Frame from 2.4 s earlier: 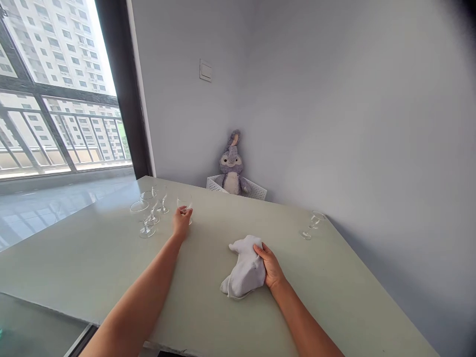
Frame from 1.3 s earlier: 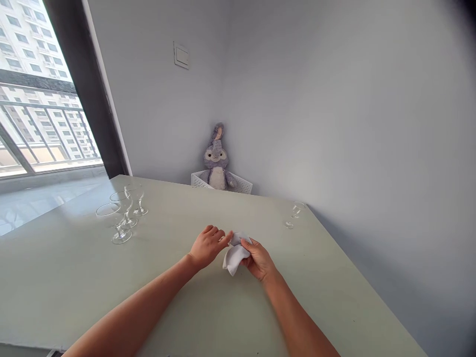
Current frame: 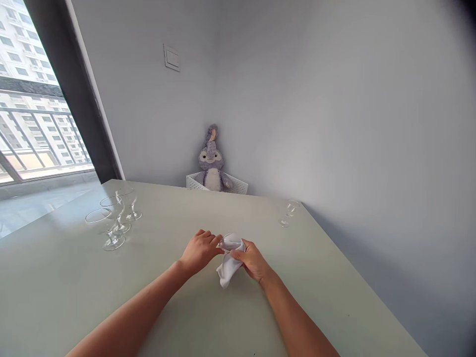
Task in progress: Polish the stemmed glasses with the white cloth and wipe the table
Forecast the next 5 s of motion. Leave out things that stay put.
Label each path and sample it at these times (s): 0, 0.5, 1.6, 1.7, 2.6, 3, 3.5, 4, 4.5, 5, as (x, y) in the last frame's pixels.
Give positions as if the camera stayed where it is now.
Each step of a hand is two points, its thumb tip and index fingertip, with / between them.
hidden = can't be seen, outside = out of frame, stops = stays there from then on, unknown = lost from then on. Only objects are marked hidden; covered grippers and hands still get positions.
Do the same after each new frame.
white cloth: (231, 259) (239, 256) (233, 237) (230, 237) (234, 244) (218, 244) (220, 265) (228, 284) stops
clear stemmed glass: (225, 244) (223, 255) (228, 237) (228, 234) (215, 236) (205, 230) (207, 233) (208, 234) (235, 237) (278, 214)
left hand: (225, 251)/(223, 243) (220, 251)/(215, 266) (221, 242)/(223, 238) (219, 242)/(224, 235) (218, 235)/(217, 229) (211, 228)/(217, 234) (219, 236)/(210, 225) (220, 238)/(209, 229) (233, 257)/(226, 232) (232, 264)/(234, 246)
right hand: (231, 251)/(228, 246) (245, 255)/(245, 255) (241, 234)/(231, 232) (234, 239)/(226, 234) (240, 234)/(236, 242) (222, 255)/(216, 244) (230, 241)/(225, 245) (229, 250)/(227, 238) (232, 243)/(230, 243) (271, 219)/(271, 220)

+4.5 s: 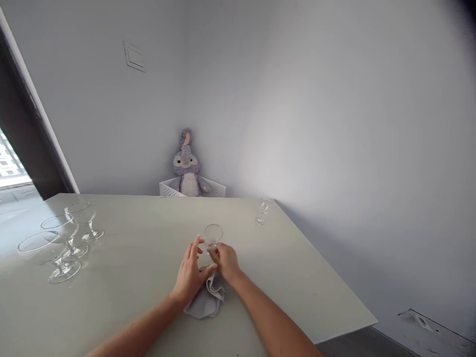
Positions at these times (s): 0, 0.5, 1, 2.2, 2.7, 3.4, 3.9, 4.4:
white cloth: (207, 297) (207, 297) (207, 297) (208, 258) (213, 271) (212, 277) (193, 280) (203, 274)
clear stemmed glass: (213, 242) (254, 213) stops
clear stemmed glass: (52, 258) (52, 258) (52, 258) (52, 258) (52, 258) (151, 234) (191, 245) (203, 249)
left hand: (213, 262)/(204, 238) (213, 269)/(213, 251) (212, 269)/(212, 250) (175, 236)/(175, 234) (95, 253)/(70, 259) (160, 238)/(143, 225) (195, 249)/(191, 233) (201, 255)/(208, 239)
right hand: (212, 248)/(209, 249) (248, 219)/(249, 220) (249, 216)/(252, 214) (219, 246)/(219, 245) (223, 248)/(222, 243) (222, 246)/(220, 238) (204, 260)/(201, 244) (213, 249)/(208, 251)

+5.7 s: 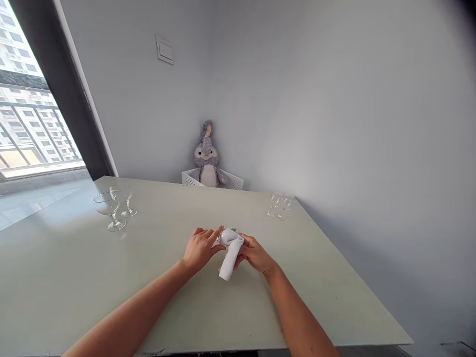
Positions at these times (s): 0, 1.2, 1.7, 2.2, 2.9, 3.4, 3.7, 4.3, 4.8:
white cloth: (231, 253) (230, 252) (231, 249) (230, 240) (229, 229) (237, 237) (238, 235) (227, 244) (224, 245)
clear stemmed glass: (223, 238) (225, 241) (226, 240) (221, 247) (217, 233) (235, 243) (233, 237) (226, 227) (214, 236)
left hand: (225, 246)/(224, 228) (221, 246)/(223, 237) (219, 240)/(225, 233) (221, 249)/(214, 260) (212, 237)/(210, 242) (226, 250)/(230, 237) (224, 245)/(227, 230) (227, 249)/(228, 230) (223, 236)/(222, 228)

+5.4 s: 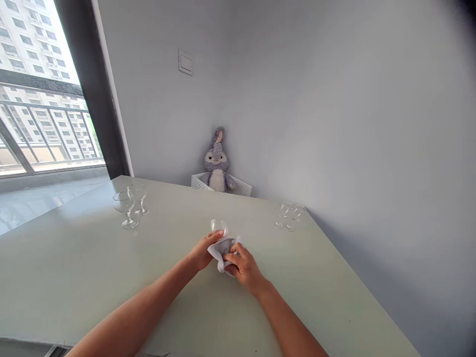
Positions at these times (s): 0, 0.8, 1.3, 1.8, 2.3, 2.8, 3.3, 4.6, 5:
white cloth: (225, 253) (232, 253) (229, 255) (232, 255) (231, 261) (225, 283) (231, 284) stops
clear stemmed glass: (219, 232) (214, 231) (214, 231) (217, 230) (226, 241) (206, 219) (224, 237) (286, 224) (286, 224)
left hand: (221, 232)/(226, 236) (217, 230)/(219, 226) (216, 230)/(217, 224) (218, 231)/(218, 223) (232, 249)/(226, 227) (215, 224)/(205, 211) (233, 249)/(228, 227) (147, 209)/(124, 208) (146, 210)/(120, 210)
right hand: (226, 265)/(220, 260) (237, 246)/(235, 242) (235, 245)/(231, 241) (238, 242)/(233, 241) (237, 245)/(228, 244) (224, 269)/(229, 277) unknown

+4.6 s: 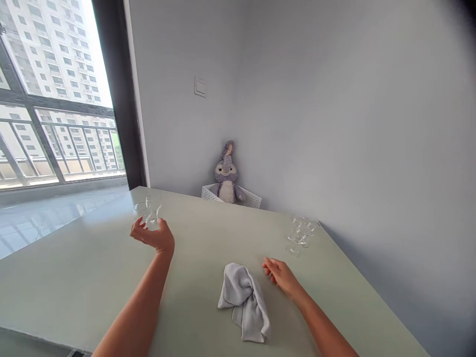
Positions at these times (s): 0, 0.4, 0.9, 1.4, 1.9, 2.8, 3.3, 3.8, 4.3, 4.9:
white cloth: (244, 299) (244, 300) (258, 274) (237, 263) (248, 264) (243, 256) (242, 249) (238, 260) (257, 241) (229, 257)
clear stemmed glass: (147, 215) (149, 216) (227, 237) (232, 248) (243, 248) (232, 248) (234, 240) (236, 246) (232, 252) (227, 258)
left hand: (163, 219)/(144, 217) (161, 220)/(139, 219) (230, 244)/(221, 223) (234, 254)/(235, 236) (237, 250)/(246, 243) (228, 248)/(223, 257) (229, 244)/(228, 239) (230, 251)/(229, 242) (224, 254)/(227, 265) (224, 266)/(220, 272)
right hand: (267, 260)/(266, 270) (243, 277)/(248, 279) (270, 250)/(266, 250) (238, 258)/(235, 249) (251, 252)/(248, 258) (238, 262)/(240, 263) (237, 254)/(239, 257) (235, 255)/(236, 258) (258, 253)/(248, 242) (225, 276)/(222, 251)

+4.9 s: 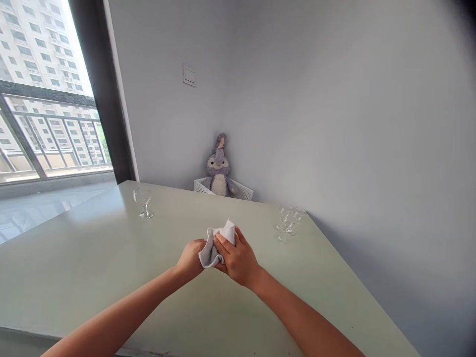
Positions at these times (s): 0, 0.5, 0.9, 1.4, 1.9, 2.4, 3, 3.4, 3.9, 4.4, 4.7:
white cloth: (216, 245) (231, 230) (231, 220) (225, 237) (220, 234) (218, 254) (221, 233) (217, 242) (218, 232) (221, 234) (222, 238)
clear stemmed glass: (214, 246) (228, 237) (227, 215) (224, 221) (210, 230) (212, 227) (208, 222) (209, 222) (199, 222) (205, 221) (210, 227)
left hand: (213, 255)/(209, 260) (218, 245)/(220, 239) (219, 231)/(223, 219) (220, 229)/(220, 222) (217, 228)/(215, 224) (213, 233)/(221, 221) (215, 226)/(213, 219) (215, 227)/(214, 219) (206, 221)/(198, 219) (214, 225)/(205, 215) (220, 232)/(211, 219)
right hand: (213, 263)/(210, 240) (247, 217)/(238, 228) (225, 227)/(224, 215) (228, 229)/(224, 229) (219, 239)/(215, 234) (224, 241)/(219, 239) (219, 240)/(216, 237) (220, 243)/(217, 241) (222, 243)/(212, 234) (222, 238)/(215, 231) (225, 234)/(224, 228)

